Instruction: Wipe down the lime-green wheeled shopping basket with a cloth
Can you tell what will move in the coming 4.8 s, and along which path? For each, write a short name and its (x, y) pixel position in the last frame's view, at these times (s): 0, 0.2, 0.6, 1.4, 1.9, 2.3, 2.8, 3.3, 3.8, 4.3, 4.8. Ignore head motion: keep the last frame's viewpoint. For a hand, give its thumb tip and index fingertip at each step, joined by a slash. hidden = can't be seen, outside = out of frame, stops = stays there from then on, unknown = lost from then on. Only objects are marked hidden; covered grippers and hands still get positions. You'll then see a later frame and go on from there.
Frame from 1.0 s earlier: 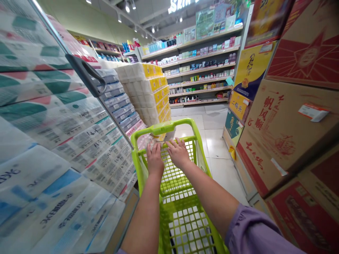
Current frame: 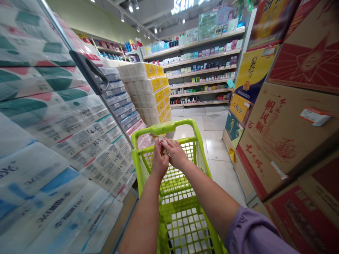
small whitish cloth: (163, 147) (164, 143) (181, 136) (178, 136) (185, 137) (184, 138) (183, 139) (175, 139) (197, 132) (179, 135) (167, 140)
left hand: (165, 154)/(158, 139) (161, 152)/(158, 140) (160, 155)/(156, 146) (160, 155)/(156, 145) (161, 155)/(156, 146) (161, 156)/(156, 146) (161, 156)/(156, 146) (161, 156)/(156, 146) (161, 156)/(156, 146) (162, 156)/(155, 146) (169, 153)/(170, 142)
right hand: (166, 155)/(160, 144) (169, 149)/(166, 145) (177, 144)/(174, 141) (177, 147)/(172, 140) (182, 146)/(178, 137) (185, 143)/(179, 137) (179, 145)/(174, 140) (178, 146)/(172, 140) (190, 138)/(187, 134) (176, 146)/(170, 139) (169, 143)/(169, 128)

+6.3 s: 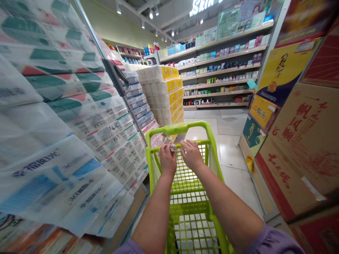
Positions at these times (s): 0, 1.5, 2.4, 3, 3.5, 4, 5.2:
small whitish cloth: (171, 147) (163, 143) (150, 146) (161, 147) (172, 145) (182, 141) (180, 143)
left hand: (171, 152)/(171, 145) (169, 154)/(173, 143) (157, 153)/(158, 144) (169, 153)/(174, 143) (172, 150)/(168, 138) (173, 154)/(169, 145) (173, 154)/(170, 145)
right hand: (183, 149)/(180, 144) (184, 151)/(178, 145) (184, 150)/(178, 144) (183, 148)/(178, 144) (176, 141)/(169, 150) (180, 149)/(179, 141) (183, 147)/(178, 144)

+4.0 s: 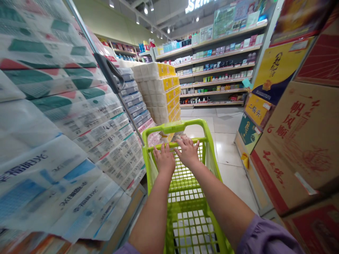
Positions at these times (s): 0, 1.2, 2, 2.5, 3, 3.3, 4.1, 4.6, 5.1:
small whitish cloth: (180, 140) (178, 142) (174, 144) (179, 141) (188, 139) (189, 139) (182, 141) (187, 140) (202, 137)
right hand: (178, 148)/(177, 141) (181, 146)/(176, 144) (177, 147)/(171, 142) (185, 147)/(178, 140) (187, 144)/(182, 139) (188, 144)/(184, 138) (186, 146)/(180, 139) (192, 142)/(183, 136) (211, 143)/(200, 137)

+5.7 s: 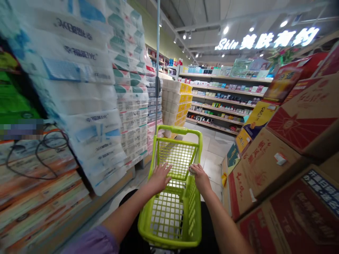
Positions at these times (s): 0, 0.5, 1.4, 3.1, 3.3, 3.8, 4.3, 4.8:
lime-green wheeled shopping basket: (174, 182) (174, 187) (172, 171) (175, 172) (176, 172) stops
small whitish cloth: (191, 169) (191, 193) (175, 201) hidden (175, 202) (179, 190) (178, 183) (194, 171)
left hand: (169, 178)/(172, 166) (167, 224)/(168, 214) (168, 196)/(164, 201) (161, 189)/(157, 193) (159, 184)/(158, 187) (167, 187)/(166, 194) (169, 184)/(170, 182) (163, 186)/(162, 176)
right hand: (197, 174)/(189, 167) (196, 197)/(187, 190) (181, 209)/(173, 199) unknown

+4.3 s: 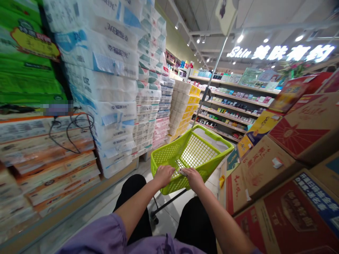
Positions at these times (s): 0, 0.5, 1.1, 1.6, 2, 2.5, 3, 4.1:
small whitish cloth: (182, 171) (197, 163) (199, 162) (181, 162) (220, 160) (177, 165) (224, 158) (193, 169)
left hand: (174, 171)/(174, 171) (169, 172)/(168, 165) (174, 168)/(174, 160) (172, 173)/(173, 162) (171, 173)/(172, 162) (172, 178)/(175, 164) (173, 177)/(176, 163) (177, 181)/(178, 170)
right hand: (186, 174)/(180, 171) (201, 167)/(194, 162) (204, 165)/(198, 160) (186, 167)/(180, 162) (223, 164)/(218, 159) (181, 171)/(175, 164) (226, 162)/(220, 157) (198, 172)/(191, 168)

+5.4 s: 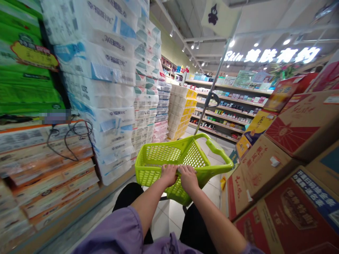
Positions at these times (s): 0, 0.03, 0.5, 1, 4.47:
lime-green wheeled shopping basket: (178, 165) (178, 165) (177, 165) (176, 165) (171, 156)
small whitish cloth: (180, 169) (180, 169) (221, 166) (218, 166) (192, 156)
left hand: (177, 176)/(178, 169) (177, 175)/(178, 169) (177, 174)/(178, 169) (178, 176)/(179, 170) (191, 193)/(196, 193)
right hand: (184, 174)/(179, 168) (184, 174)/(178, 168) (226, 168)/(219, 164) (221, 167)/(217, 166) (194, 156)/(194, 153)

